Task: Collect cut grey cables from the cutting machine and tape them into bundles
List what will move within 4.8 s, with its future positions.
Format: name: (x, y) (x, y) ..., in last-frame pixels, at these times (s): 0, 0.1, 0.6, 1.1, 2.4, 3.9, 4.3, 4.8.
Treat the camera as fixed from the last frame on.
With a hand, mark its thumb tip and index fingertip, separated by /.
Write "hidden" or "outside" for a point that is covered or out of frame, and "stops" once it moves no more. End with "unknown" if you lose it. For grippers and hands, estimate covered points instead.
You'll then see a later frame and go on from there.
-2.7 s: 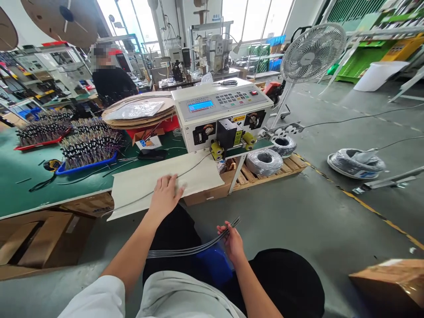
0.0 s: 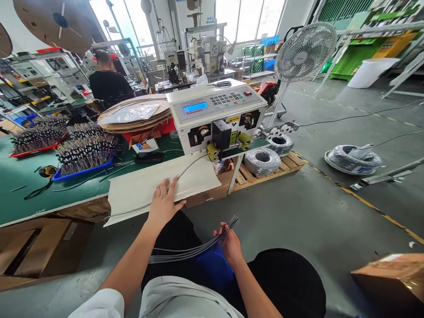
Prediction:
cut grey cable: (166, 190) (164, 190) (168, 217) (145, 247) hidden hidden hidden hidden
cut grey cable: hidden hidden hidden (197, 157) (197, 157) (154, 243) (156, 243) (171, 246)
left hand: (183, 199)/(176, 178) (183, 200)/(176, 178) (173, 218)/(173, 215) (196, 254)/(194, 256) (171, 251)/(171, 254) (199, 243)/(196, 245) (201, 249)/(199, 249) (157, 249)/(155, 246)

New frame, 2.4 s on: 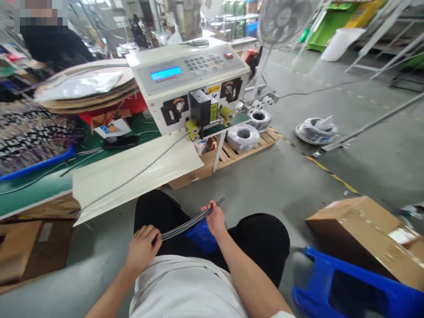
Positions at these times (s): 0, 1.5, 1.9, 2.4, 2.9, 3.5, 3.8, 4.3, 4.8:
bundle of cut grey cables: (185, 226) (186, 227) (188, 227) (179, 233) (180, 231) (183, 231) (180, 232) (180, 232) (185, 230)
cut grey cable: (132, 178) (140, 230) (142, 230) (158, 230) hidden hidden hidden hidden hidden
cut grey cable: hidden hidden (147, 178) (147, 178) (147, 178) (135, 183) (132, 180) (151, 211) (135, 234)
left hand: (159, 234)/(159, 237) (187, 223)/(184, 225) (189, 228)/(187, 227) (144, 235)/(142, 232) unknown

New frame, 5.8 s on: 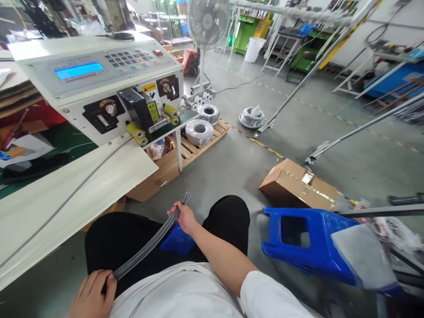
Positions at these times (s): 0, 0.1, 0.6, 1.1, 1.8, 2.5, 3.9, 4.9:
bundle of cut grey cables: (150, 246) (151, 244) (152, 243) (153, 243) (154, 242) (150, 243) (150, 246) (156, 239)
cut grey cable: (66, 201) (66, 201) (74, 215) (75, 209) (93, 276) (71, 301) hidden hidden
cut grey cable: hidden hidden hidden hidden hidden (61, 205) (83, 207) (100, 270)
left hand: (111, 277)/(112, 274) (115, 270)/(115, 266) (111, 205)/(98, 191) (108, 200)/(80, 185) (150, 241)/(150, 243) (112, 270)/(116, 265) (121, 202)/(97, 181) (153, 239)/(154, 237)

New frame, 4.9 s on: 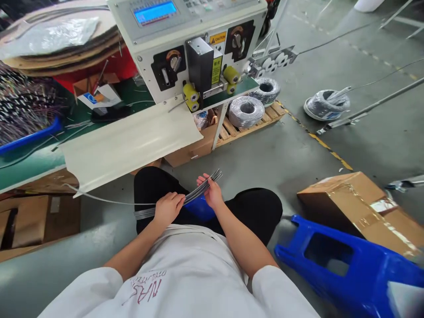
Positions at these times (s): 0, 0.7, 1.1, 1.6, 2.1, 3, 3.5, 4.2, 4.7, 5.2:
bundle of cut grey cables: (185, 200) (176, 204) (180, 203) (185, 201) (183, 202) (184, 200) (182, 204) (178, 204) (182, 202) (183, 203)
cut grey cable: (176, 106) (176, 106) (176, 106) (176, 106) (142, 158) (139, 205) (133, 206) hidden hidden hidden
left hand: (184, 199)/(184, 198) (143, 207)/(142, 206) (150, 203)/(152, 201) (169, 147)/(154, 126) (171, 153)/(156, 129) (181, 200)/(181, 201) (170, 203)/(166, 198) (149, 204)/(148, 206) (160, 184)/(162, 181) (163, 155)/(150, 138)

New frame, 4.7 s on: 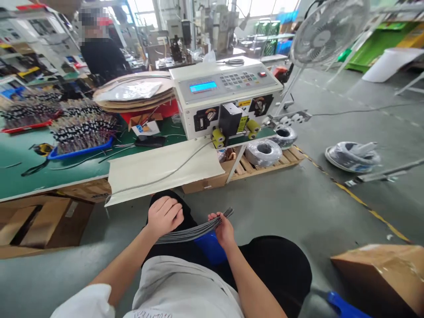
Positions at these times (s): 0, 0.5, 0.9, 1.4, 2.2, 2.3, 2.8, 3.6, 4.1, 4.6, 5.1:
cut grey cable: (162, 178) (160, 180) (170, 217) (151, 226) hidden hidden hidden hidden hidden hidden hidden
cut grey cable: hidden hidden hidden (176, 172) (176, 172) (176, 172) (176, 172) (161, 179) (172, 222) (160, 225) (148, 227)
left hand: (179, 209)/(181, 207) (187, 183)/(179, 166) (183, 216)/(182, 215) (195, 235)/(192, 236) (164, 233)/(165, 230) (164, 233)/(164, 230) (177, 216)/(181, 211) (182, 182)/(176, 170) (187, 221)/(188, 222) (192, 232)/(191, 233) (171, 232)/(172, 225)

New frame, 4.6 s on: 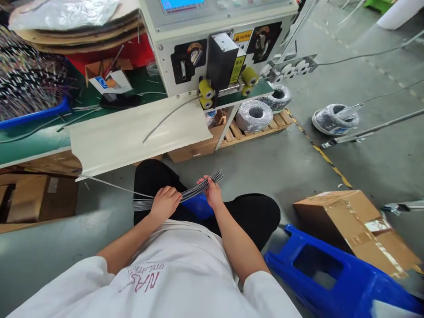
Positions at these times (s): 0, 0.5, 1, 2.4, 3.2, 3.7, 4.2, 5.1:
cut grey cable: (142, 195) (128, 199) hidden hidden hidden hidden hidden hidden
cut grey cable: (169, 115) (169, 115) (169, 115) (158, 189) (131, 195) (125, 212) hidden hidden
cut grey cable: hidden hidden hidden hidden (124, 138) (124, 138) (124, 138) (144, 152)
left hand: (180, 197)/(181, 198) (160, 199)/(161, 193) (151, 197)/(153, 194) (174, 186)/(173, 185) (163, 197)/(163, 192) (154, 206)/(157, 199) (153, 199)/(158, 194) (170, 154)/(162, 136)

